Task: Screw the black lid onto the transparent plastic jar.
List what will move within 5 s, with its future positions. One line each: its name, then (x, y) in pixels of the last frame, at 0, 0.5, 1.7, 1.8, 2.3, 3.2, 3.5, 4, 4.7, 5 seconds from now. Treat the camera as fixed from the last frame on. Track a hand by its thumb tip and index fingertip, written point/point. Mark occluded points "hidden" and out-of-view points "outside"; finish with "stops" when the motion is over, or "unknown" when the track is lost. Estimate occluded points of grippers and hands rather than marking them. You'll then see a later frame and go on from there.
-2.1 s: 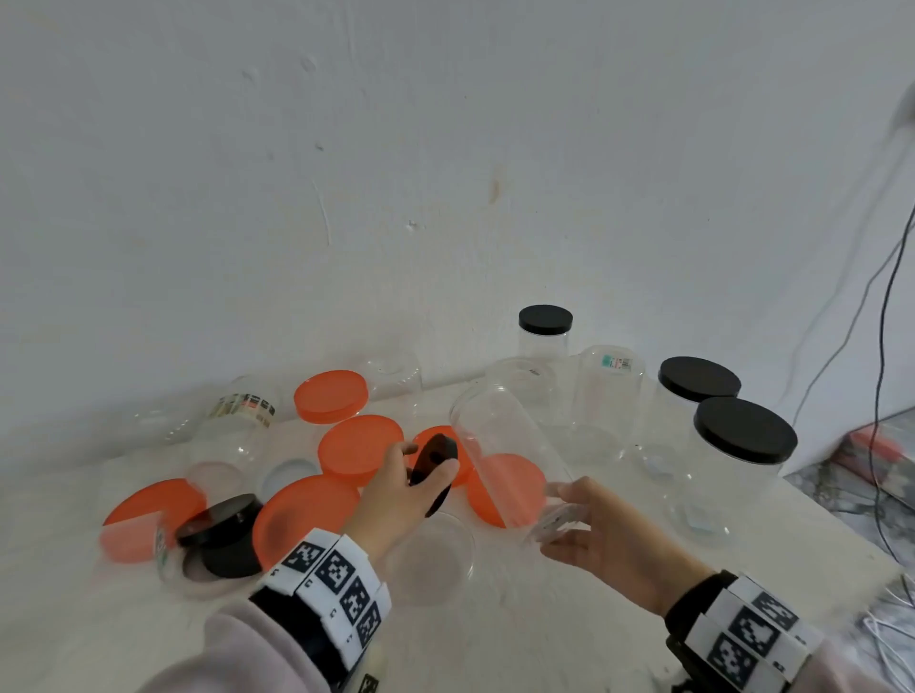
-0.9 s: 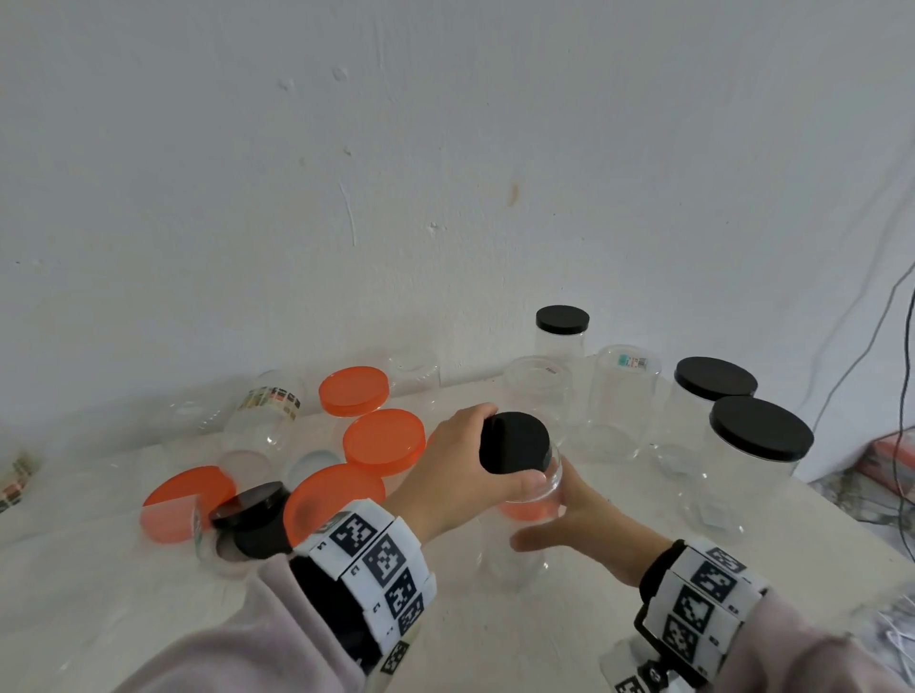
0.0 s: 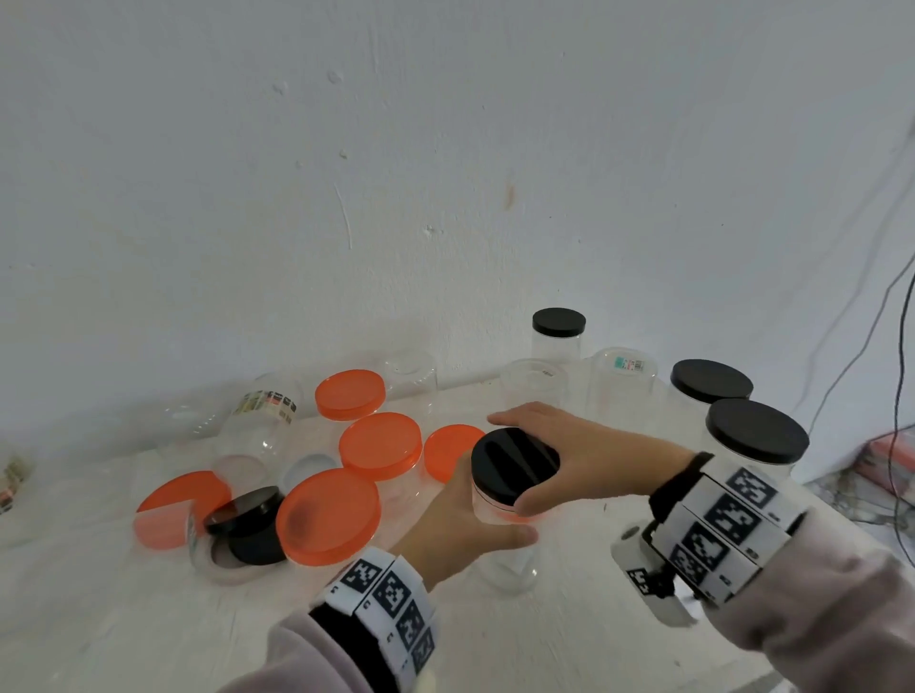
right hand: (509, 505)/(482, 413) (516, 514)/(467, 443) (503, 519)/(481, 450) (517, 517)/(468, 447) (502, 516)/(476, 447) (478, 502)/(506, 447) (508, 513)/(470, 446) (503, 512)/(474, 447) (485, 509)/(491, 446) (478, 506)/(495, 448)

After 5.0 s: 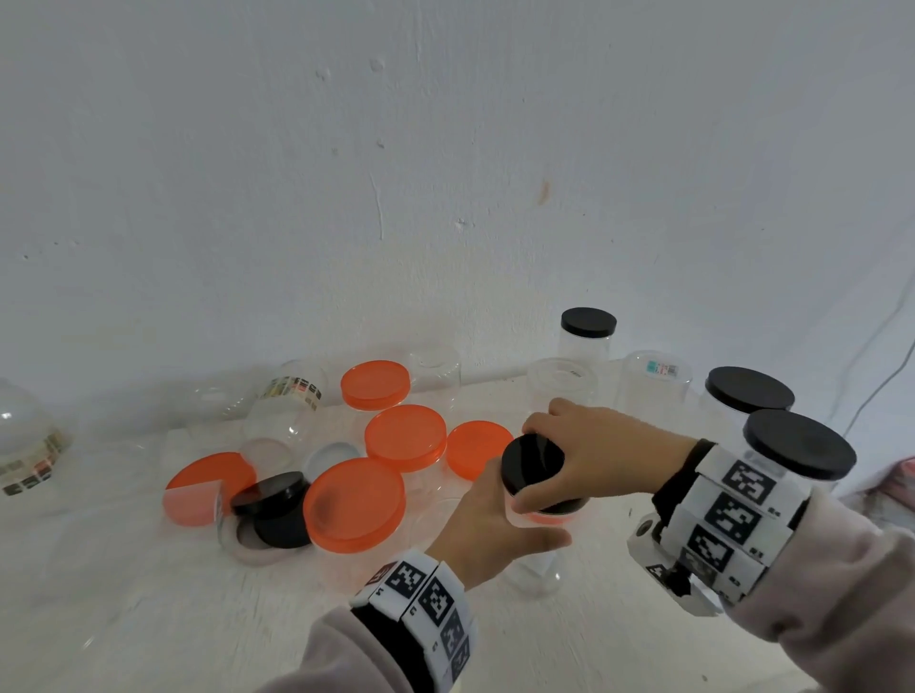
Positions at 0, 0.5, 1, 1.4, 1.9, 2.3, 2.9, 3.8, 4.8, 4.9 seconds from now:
black lid: (542, 473) (542, 473) (541, 471) (544, 473) (542, 473) (535, 467) (538, 474) (537, 472) (551, 457) (555, 414)
tall transparent plastic jar: (538, 532) (538, 531) (538, 531) (539, 531) (538, 531) (538, 532) (536, 533) (539, 533) (531, 519) (533, 468)
left hand: (568, 534)/(532, 451) (567, 532)/(532, 451) (569, 531)/(530, 450) (571, 532)/(529, 449) (570, 531)/(529, 447) (571, 530)/(533, 455) (572, 530)/(531, 454) (571, 533)/(532, 457) (220, 518)/(214, 468) (203, 531)/(193, 477)
right hand: (508, 504)/(525, 446) (518, 508)/(511, 441) (517, 509)/(517, 442) (537, 513)/(509, 436) (529, 519)/(507, 435) (496, 486)/(523, 432) (516, 507)/(497, 430) (509, 499)/(508, 432) (528, 499)/(518, 420) (525, 452)/(529, 376)

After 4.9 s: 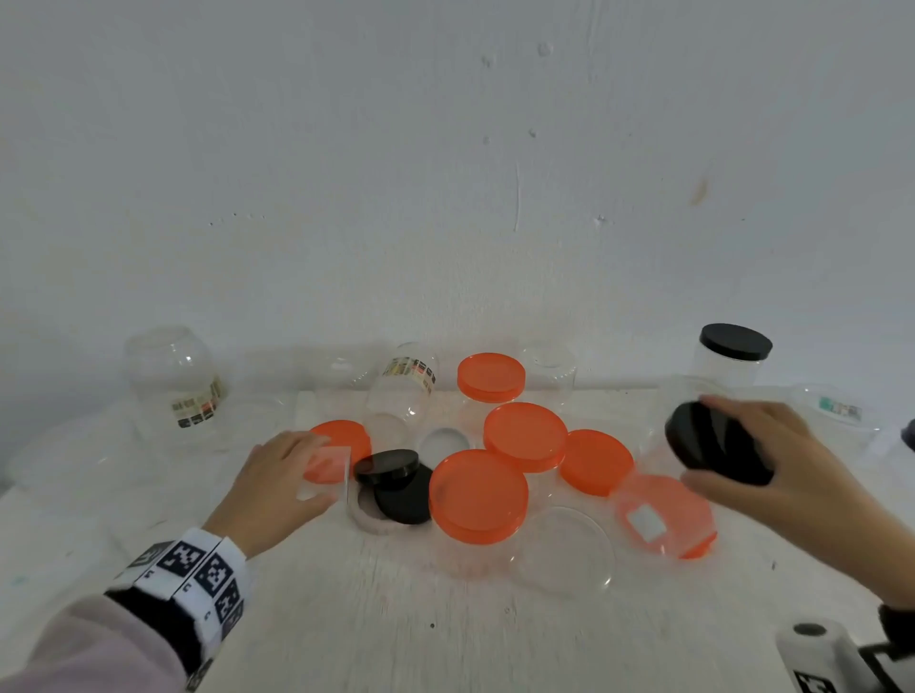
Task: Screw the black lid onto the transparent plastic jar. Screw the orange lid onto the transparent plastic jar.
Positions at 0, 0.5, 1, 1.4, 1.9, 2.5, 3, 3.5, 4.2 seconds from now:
black lid: (719, 443) (636, 336) (641, 332) (631, 318) (647, 323) stops
tall transparent plastic jar: (678, 497) (622, 386) (629, 376) (626, 363) (638, 367) stops
orange lid: (666, 516) (666, 516) (666, 516) (666, 516) (666, 516) (666, 516) (666, 516) (676, 516) (617, 462)
short transparent plastic jar: (546, 379) (546, 379) (546, 379) (546, 379) (546, 379) (566, 386) (636, 372) (754, 422) (744, 480)
left hand: (336, 492)/(329, 440) (332, 497)/(319, 452) (328, 503)/(316, 472) (339, 478)/(311, 477) (329, 493)/(325, 454) (441, 492)/(450, 444) (657, 521)/(660, 474) (699, 562)/(665, 479) (665, 444)/(611, 444)
right hand: (683, 480)/(693, 397) (612, 367)/(641, 312) (616, 354)/(662, 322) (612, 347)/(645, 317) (528, 386)/(541, 358) (557, 406)/(587, 360) (624, 412)/(663, 331) (740, 452)/(802, 381) (765, 492)/(780, 488)

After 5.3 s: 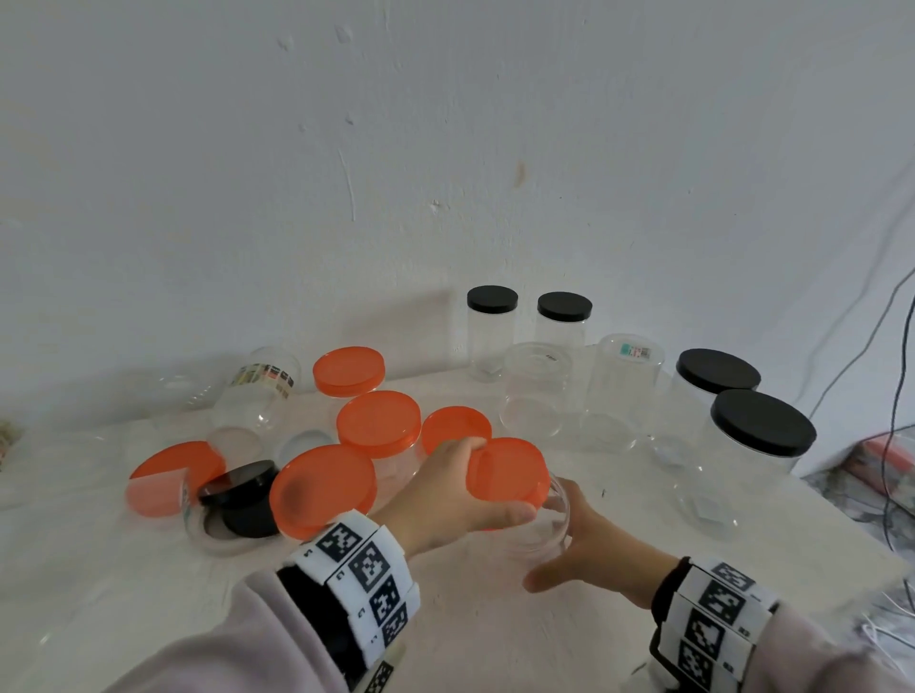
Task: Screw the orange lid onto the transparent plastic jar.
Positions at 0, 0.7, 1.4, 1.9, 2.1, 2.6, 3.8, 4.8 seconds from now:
orange lid: (508, 476) (530, 496) (518, 511) stops
short transparent plastic jar: (522, 529) (526, 545) (516, 553) stops
left hand: (539, 512)/(490, 433) (553, 560)/(487, 426) (529, 571)/(495, 475) stops
right hand: (524, 588)/(531, 481) (544, 556)/(536, 434) (513, 564)/(475, 462) (514, 562)/(470, 467) (484, 543)/(494, 462) (496, 537)/(506, 456) (519, 566)/(469, 466) (491, 556)/(482, 459)

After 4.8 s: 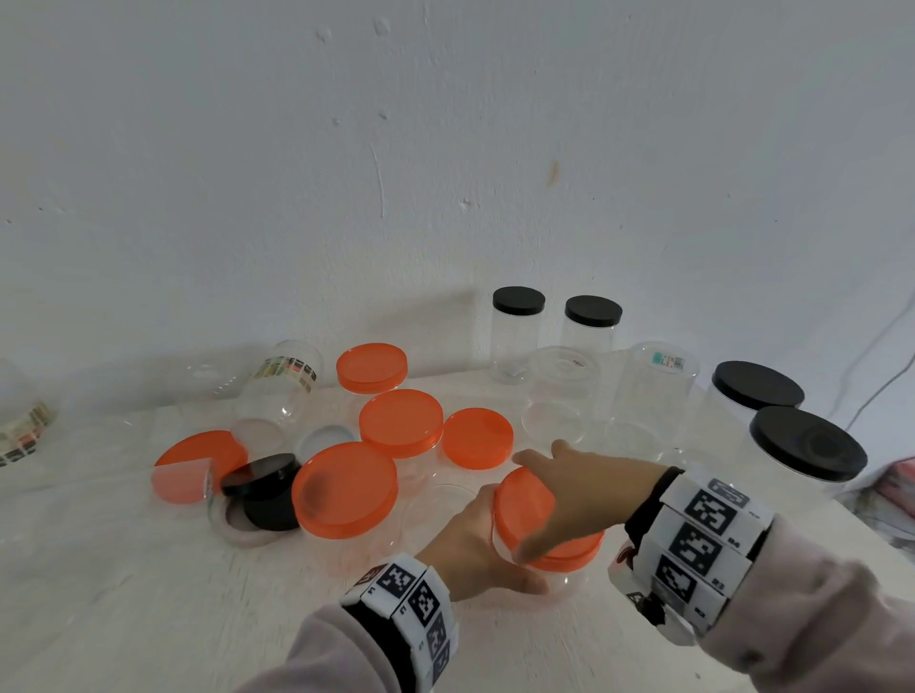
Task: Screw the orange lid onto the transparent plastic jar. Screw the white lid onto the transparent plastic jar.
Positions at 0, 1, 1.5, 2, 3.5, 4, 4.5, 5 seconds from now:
orange lid: (546, 519) (545, 524) (544, 525) (495, 389) (444, 357) stops
short transparent plastic jar: (542, 569) (541, 571) (538, 569) (475, 419) (444, 389) stops
translucent white lid: (442, 517) (442, 517) (442, 517) (442, 517) (461, 541) (411, 500) (192, 504) outside
wide transparent plastic jar: (559, 396) (559, 396) (559, 396) (559, 396) (556, 403) (540, 399) (376, 412) (123, 536)
left hand: (550, 584)/(517, 481) (551, 583)/(516, 482) (533, 590)/(511, 481) (464, 549)/(458, 485) (490, 582)/(471, 499) (464, 556)/(425, 447) (270, 532)/(249, 435) outside/(15, 492)
right hand: (515, 567)/(506, 465) (520, 573)/(494, 472) (519, 567)/(500, 463) (470, 424)/(486, 343) (528, 396)/(536, 356) (519, 426)/(529, 343) (375, 401)/(431, 355) (171, 543)/(226, 513)

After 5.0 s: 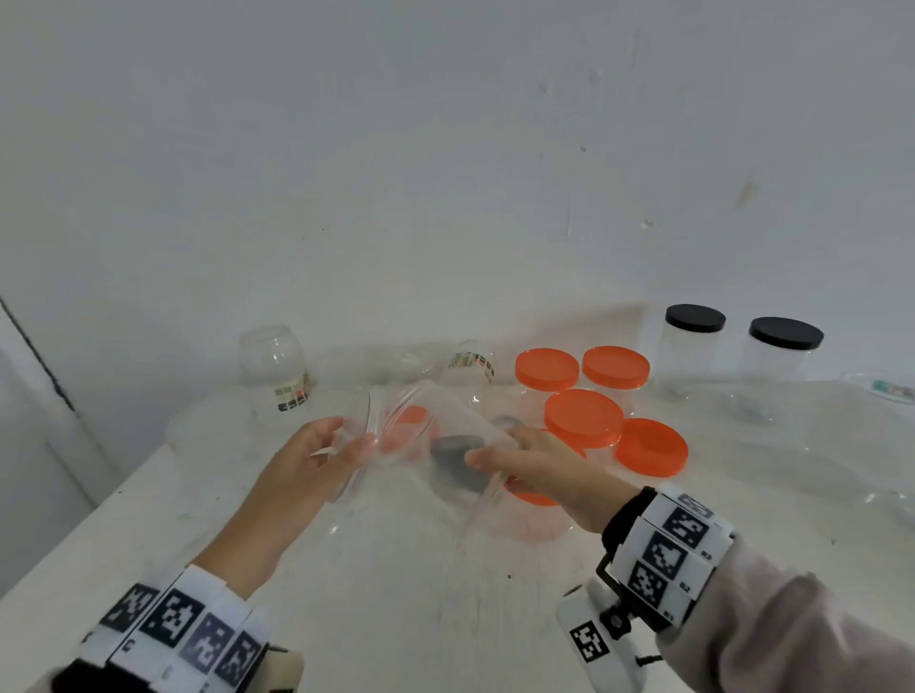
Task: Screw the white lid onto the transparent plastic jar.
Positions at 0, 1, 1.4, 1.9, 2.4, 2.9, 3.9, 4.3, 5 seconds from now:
translucent white lid: (353, 450) (331, 457) (373, 466) (432, 484) (427, 489) (400, 504) (403, 500) stops
wide transparent plastic jar: (446, 451) (407, 515) (428, 528) (434, 528) (431, 531) (405, 547) stops
left hand: (367, 435)/(357, 416) (357, 461)/(328, 425) (401, 487)/(367, 432) (467, 515)/(414, 427) (466, 528)/(403, 429) (440, 565)/(414, 480) (438, 561)/(405, 484) (444, 559)/(411, 468) (448, 559)/(415, 473)
right hand: (462, 467)/(474, 460) (417, 559)/(436, 493) (441, 589)/(447, 487) (429, 569)/(431, 463) (431, 571)/(432, 463) (422, 552)/(377, 455) (408, 556)/(381, 465) (399, 553)/(383, 461) (381, 542)/(396, 463)

